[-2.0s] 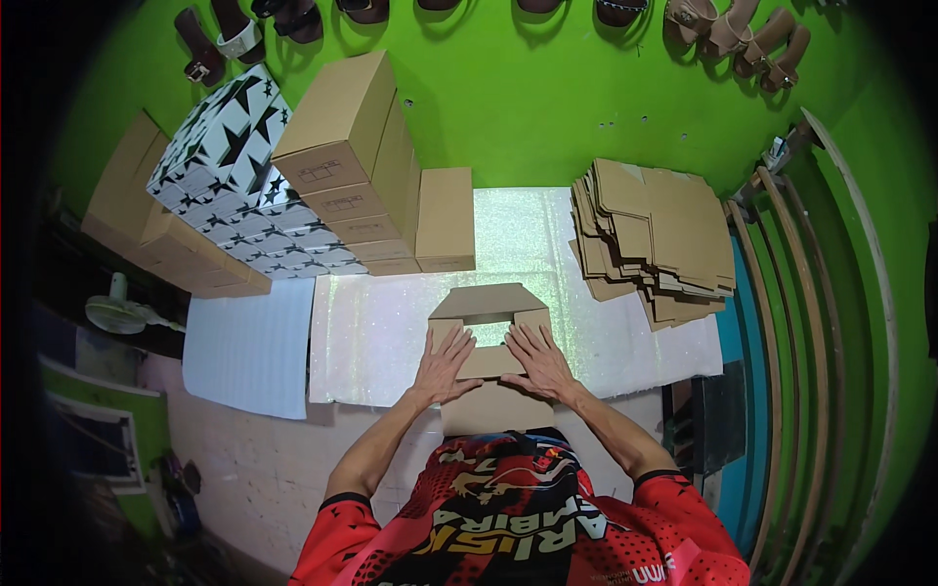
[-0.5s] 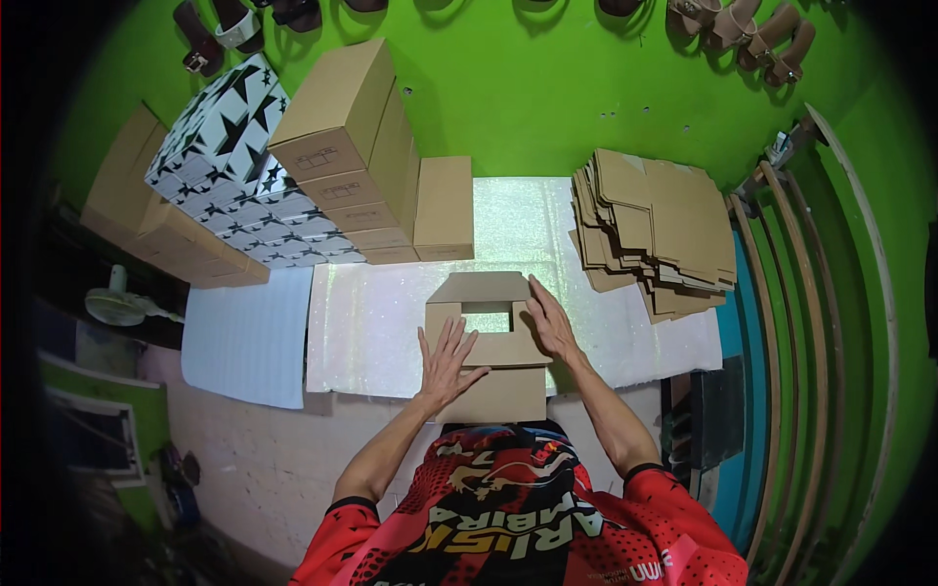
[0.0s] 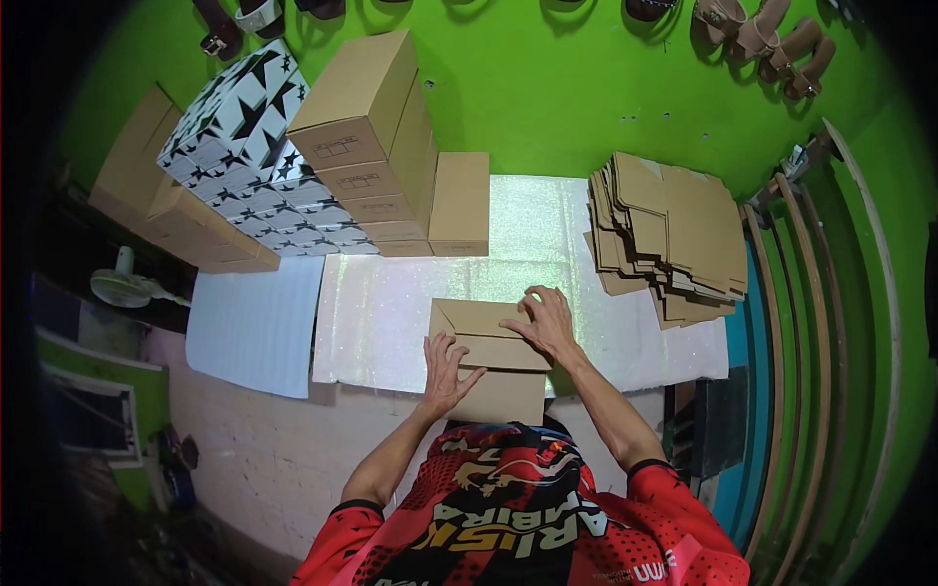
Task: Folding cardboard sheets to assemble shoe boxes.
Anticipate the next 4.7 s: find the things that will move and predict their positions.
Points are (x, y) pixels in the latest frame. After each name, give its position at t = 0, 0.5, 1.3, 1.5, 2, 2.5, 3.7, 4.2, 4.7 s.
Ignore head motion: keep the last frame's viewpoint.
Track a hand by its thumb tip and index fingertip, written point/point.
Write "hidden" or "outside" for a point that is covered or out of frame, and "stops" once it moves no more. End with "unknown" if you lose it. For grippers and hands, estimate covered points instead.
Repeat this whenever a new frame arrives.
brown cardboard shoe box: (491, 352) (490, 352) (489, 353) (488, 351) (499, 355) (496, 351) (491, 329) (491, 313) (495, 331)
left hand: (483, 372)/(469, 347) (493, 373)/(484, 329) (474, 378)/(465, 308) (449, 377)/(457, 298) (462, 376)/(455, 310) (436, 304)/(444, 307) (444, 339)/(421, 308) (458, 339)/(433, 294) (455, 326)/(428, 295)
right hand: (505, 323)/(524, 308) (495, 324)/(509, 300) (491, 357)/(494, 300) (495, 376)/(485, 312) (499, 355)/(509, 309) (549, 307)/(568, 297) (553, 331)/(563, 301) (525, 327)/(536, 288) (539, 320)/(556, 291)

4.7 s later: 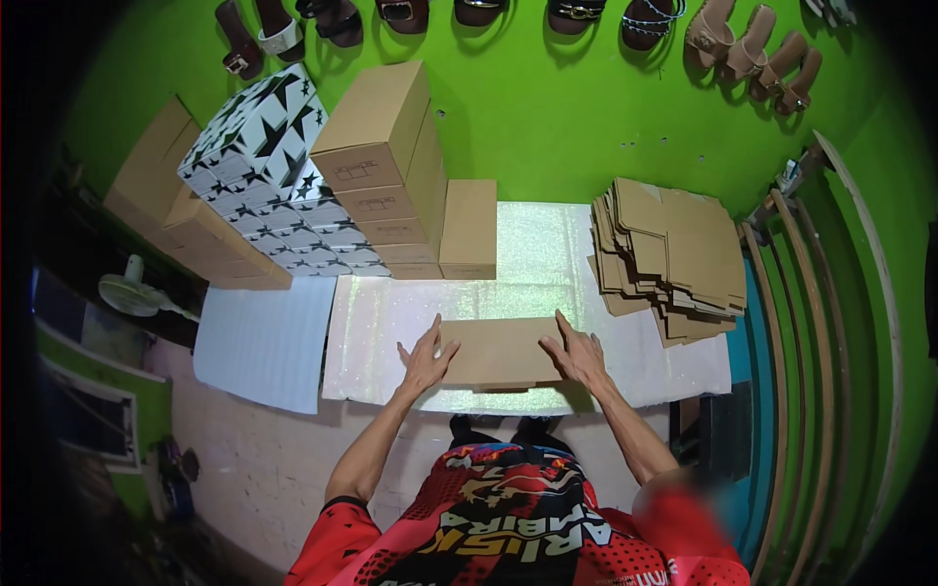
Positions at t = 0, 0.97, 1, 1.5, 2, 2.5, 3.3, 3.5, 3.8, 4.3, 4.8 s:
brown cardboard shoe box: (500, 352) (502, 342) (500, 342) (502, 344) (501, 344) (501, 344) (520, 353) (525, 349) (530, 315) (523, 309) (528, 289)
left hand: (461, 347)/(434, 317) (460, 368)/(434, 327) (461, 377)/(439, 334) (489, 386)/(486, 345) (491, 383)/(489, 347) (487, 384)/(484, 350) (483, 358)/(500, 333) (498, 380)/(499, 346) (515, 376)/(510, 330) (506, 376)/(513, 345) (512, 358)/(518, 335)
right hand: (541, 339)/(557, 312) (554, 352)/(569, 320) (557, 355)/(569, 324) (518, 386)/(518, 343) (517, 382)/(516, 345) (488, 364)/(488, 330) (517, 421)/(526, 384) (515, 416)/(518, 380) (525, 368)/(531, 337) (519, 379)/(516, 346) (540, 365)/(528, 333)

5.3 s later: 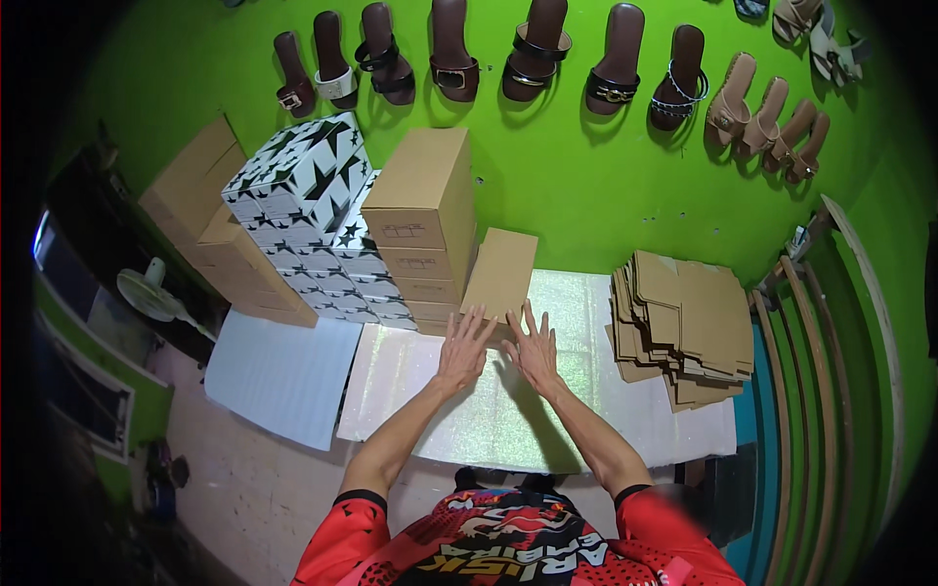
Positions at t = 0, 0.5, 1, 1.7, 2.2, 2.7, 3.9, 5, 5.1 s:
brown cardboard shoe box: (695, 305) (695, 305) (695, 305) (702, 311) (694, 317) (680, 325) (588, 409) (482, 410) (471, 410)
left hand: (482, 350)/(494, 315) (489, 348)/(495, 305) (483, 349)/(492, 305) (578, 369)/(588, 326) (646, 366)/(649, 332) (646, 368)/(654, 344) (551, 442)/(540, 411) (434, 382)/(392, 362) (428, 390)/(392, 359)
right hand: (505, 342)/(509, 311) (512, 324)/(501, 300) (506, 323)/(496, 299) (651, 326)/(668, 312) (651, 355)/(671, 337) (671, 344)/(692, 321) (580, 417)/(595, 380) (485, 422)/(479, 411) (474, 432)/(467, 420)

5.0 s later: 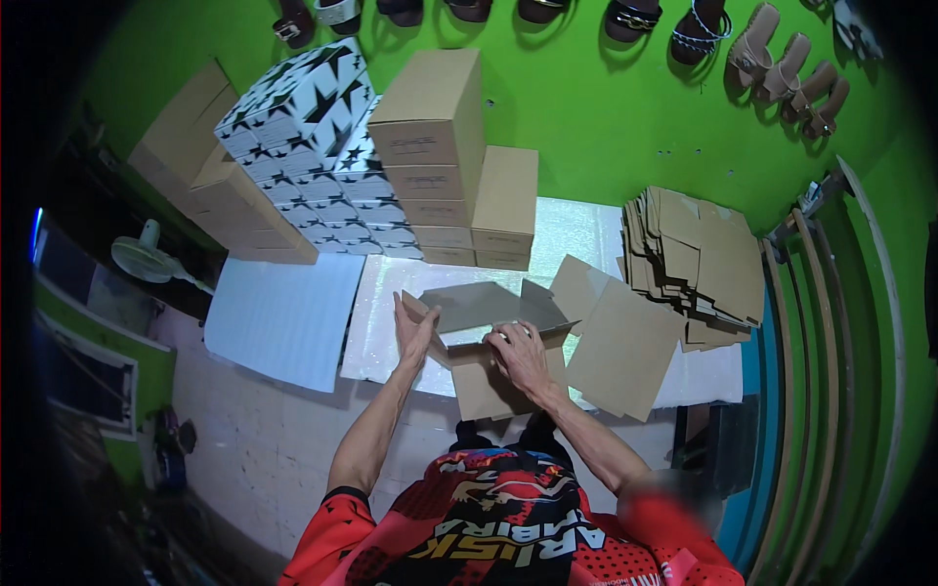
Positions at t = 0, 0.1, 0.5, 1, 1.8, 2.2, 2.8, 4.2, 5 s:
brown cardboard shoe box: (491, 340) (478, 340) (475, 351) (473, 350) (481, 334) (496, 326) (487, 331) (478, 334) (483, 338)
left hand: (440, 312)/(395, 293) (434, 320)/(395, 290) (437, 332)/(415, 294) (421, 316)/(401, 294) (466, 298)/(445, 275) (476, 310)/(457, 284) (467, 331)/(456, 301) (438, 359)/(440, 327) (455, 334)/(460, 332)
right hand: (495, 352)/(489, 340) (483, 363)/(476, 351) (454, 379)/(462, 366) (501, 337)/(522, 308) (484, 375)/(500, 344) (499, 358)/(539, 312) (476, 346)/(503, 306) (563, 396)/(575, 373) (541, 347)/(542, 333)

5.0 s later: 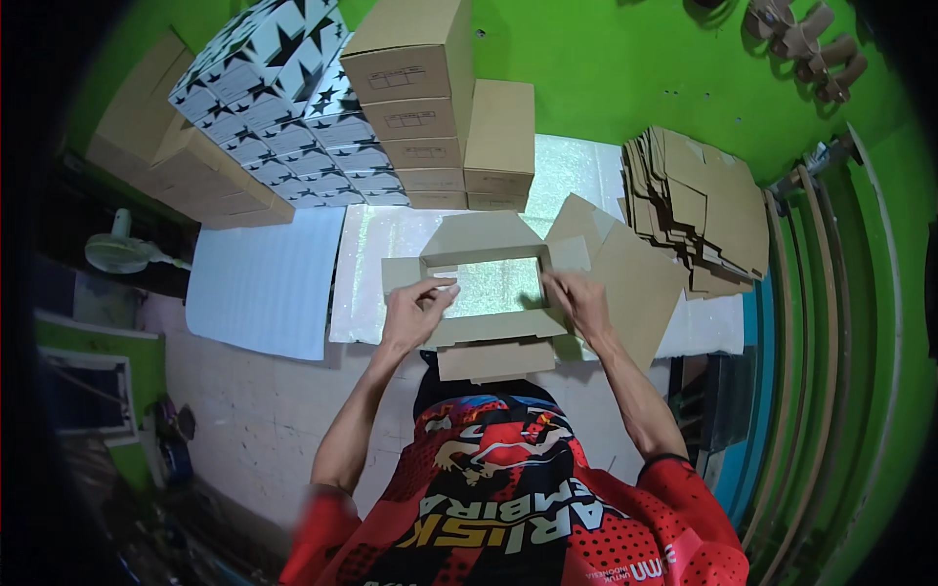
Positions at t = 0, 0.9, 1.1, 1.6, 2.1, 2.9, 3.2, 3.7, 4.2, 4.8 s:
left hand: (453, 289)/(458, 285) (433, 287)/(431, 263) (438, 290)/(423, 258) (467, 325)/(459, 289) (467, 331)/(454, 294) (491, 338)/(485, 295) (497, 337)/(490, 292) (508, 321)/(494, 274) stops
right hand: (544, 297)/(545, 281) (515, 322)/(512, 312) (509, 292)/(500, 267) (495, 322)/(496, 289) (514, 323)/(514, 292) (499, 335)/(508, 301) (554, 295)/(578, 278) (511, 314)/(529, 276) (507, 305)/(522, 264) (505, 318)/(523, 274)

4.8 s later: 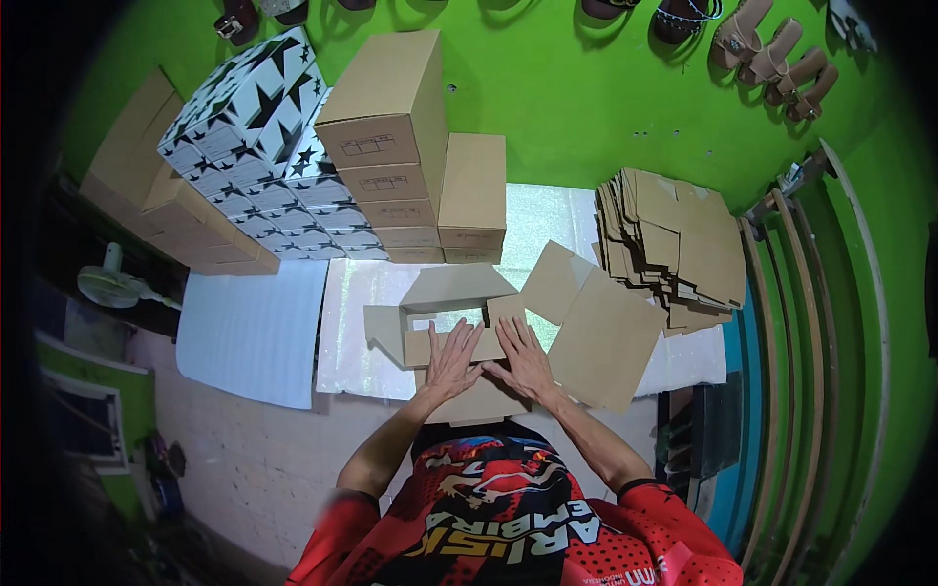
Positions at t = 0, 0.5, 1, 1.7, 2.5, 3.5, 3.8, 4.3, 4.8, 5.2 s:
left hand: (488, 365)/(479, 324) (488, 364)/(479, 325) (406, 370)/(381, 353) (445, 365)/(428, 324) (447, 367)/(432, 325) (405, 315)/(405, 294) (410, 322)/(404, 307) (455, 354)/(446, 320) (468, 366)/(455, 326) (463, 366)/(450, 325)
right hand: (485, 367)/(502, 324) (487, 377)/(512, 339) (441, 373)/(449, 322) (442, 368)/(448, 326) (443, 368)/(448, 325) (520, 304)/(518, 287) (514, 307)/(519, 295) (466, 322)/(476, 291) (464, 320)/(474, 294) (446, 321)/(462, 291)

